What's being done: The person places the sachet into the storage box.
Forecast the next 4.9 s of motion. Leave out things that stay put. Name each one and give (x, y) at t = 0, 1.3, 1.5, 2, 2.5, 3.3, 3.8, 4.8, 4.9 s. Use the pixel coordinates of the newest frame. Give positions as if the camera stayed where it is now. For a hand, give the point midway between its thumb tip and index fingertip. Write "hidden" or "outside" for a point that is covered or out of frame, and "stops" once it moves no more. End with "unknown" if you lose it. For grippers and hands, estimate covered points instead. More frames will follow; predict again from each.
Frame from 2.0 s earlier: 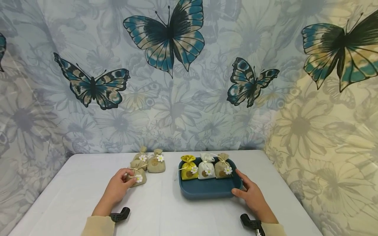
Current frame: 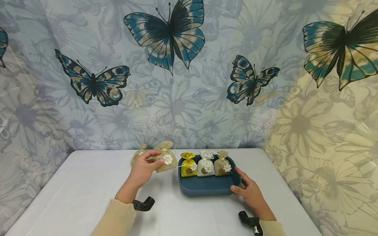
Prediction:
beige burlap sachet with white flower: (165, 161) (226, 176) (227, 177) (226, 177) stops
left hand: (168, 158) (233, 175) (233, 175) (231, 177) (233, 176) (217, 159) (190, 150) (145, 151) (145, 153)

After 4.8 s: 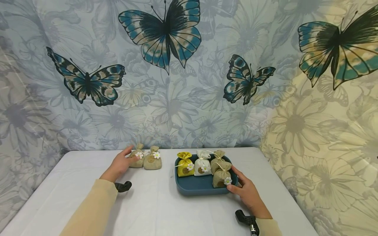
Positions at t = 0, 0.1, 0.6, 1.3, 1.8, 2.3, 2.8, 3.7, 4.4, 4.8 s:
beige burlap sachet with white flower: (136, 159) (136, 159) (136, 161) (135, 164) (134, 166) (134, 169) (134, 178) (154, 175) (180, 169) (191, 170)
left hand: (141, 152) (141, 153) (141, 158) (140, 162) (139, 165) (138, 168) (138, 177) (159, 170) (183, 166) (195, 166)

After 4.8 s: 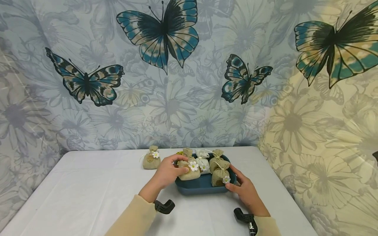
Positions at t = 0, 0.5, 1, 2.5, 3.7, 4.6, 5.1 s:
beige burlap sachet with white flower: (189, 168) (201, 172) (205, 177) stops
left hand: (194, 165) (206, 171) (210, 176) (197, 161) (153, 153) (156, 160) (157, 160)

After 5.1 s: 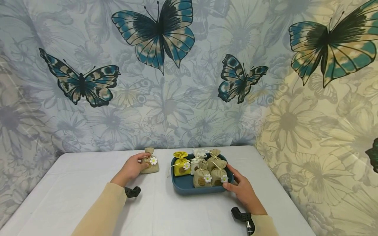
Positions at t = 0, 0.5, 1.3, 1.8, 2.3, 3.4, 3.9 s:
beige burlap sachet with white flower: (150, 165) (151, 168) (150, 175) (150, 178) (163, 167) (184, 173) (185, 177)
left hand: (154, 160) (156, 164) (156, 173) (156, 174) (167, 162) (189, 170) (189, 175)

